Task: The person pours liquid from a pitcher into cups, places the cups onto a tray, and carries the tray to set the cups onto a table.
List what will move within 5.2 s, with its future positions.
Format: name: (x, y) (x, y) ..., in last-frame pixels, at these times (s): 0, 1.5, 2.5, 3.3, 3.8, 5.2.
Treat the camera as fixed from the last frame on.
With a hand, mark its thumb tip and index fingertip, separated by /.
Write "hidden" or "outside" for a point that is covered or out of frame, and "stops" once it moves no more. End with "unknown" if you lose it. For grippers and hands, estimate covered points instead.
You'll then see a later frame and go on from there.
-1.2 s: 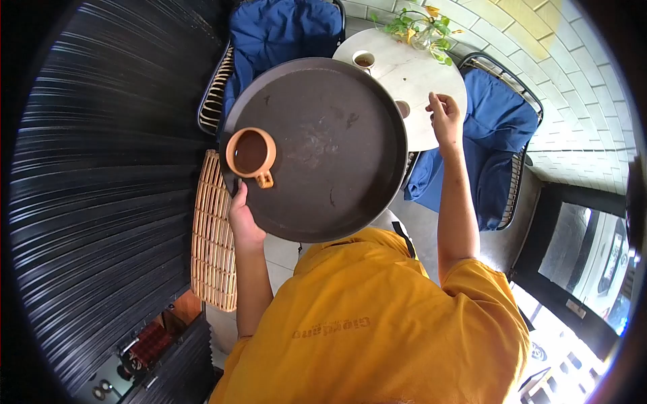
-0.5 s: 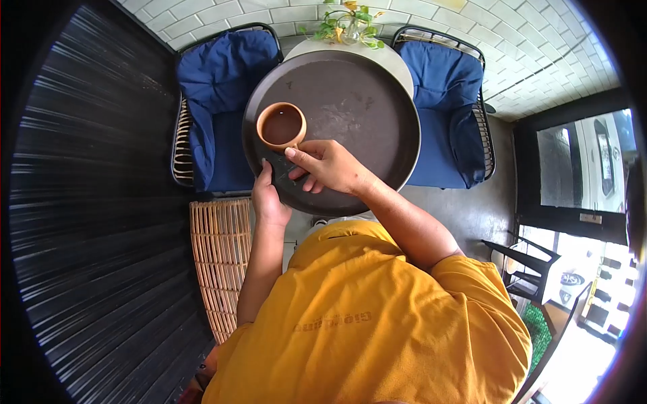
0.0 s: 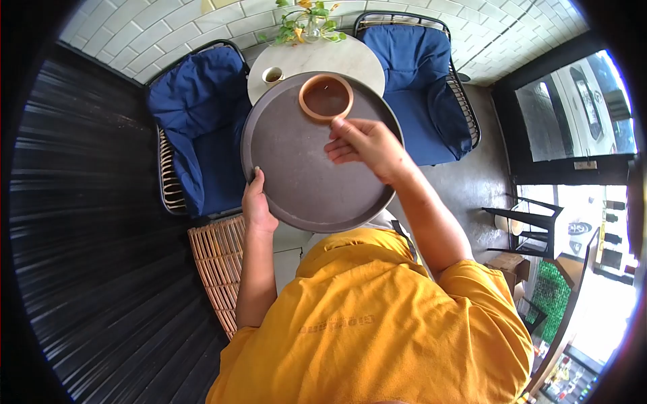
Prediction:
round dark brown serving tray: (321, 153) (299, 121) (301, 115) (384, 197) (431, 373) outside
orange ceramic cup: (326, 98) (360, 60) (361, 61) (361, 61) (361, 61) hidden
left hand: (258, 169)/(267, 163) (245, 136)/(249, 144) (241, 130)/(243, 131) (316, 154)/(325, 153) (448, 341)/(444, 336) outside
right hand: (338, 119)/(331, 138) (363, 66)/(359, 75) (364, 88)/(361, 96) (447, 237)/(434, 225) outside/(417, 395) outside

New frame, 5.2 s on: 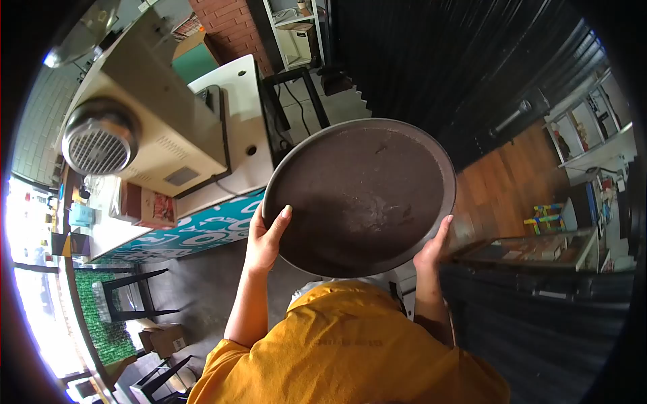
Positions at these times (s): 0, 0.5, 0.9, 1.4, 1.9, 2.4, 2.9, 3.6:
round dark brown serving tray: (359, 198) (383, 82) (341, 40) (315, 11) outside outside outside (176, 43)
left hand: (286, 211)/(283, 195) (324, 97)/(319, 95) (290, 58)/(289, 60) (280, 23)/(274, 27) (276, 5)/(269, 7) outside outside/(233, 0) (157, 58)/(161, 61)
right hand: (451, 218)/(439, 208) (453, 87)/(439, 94) (403, 35)/(400, 47) (369, 4)/(364, 12) outside outside outside (197, 27)/(194, 29)

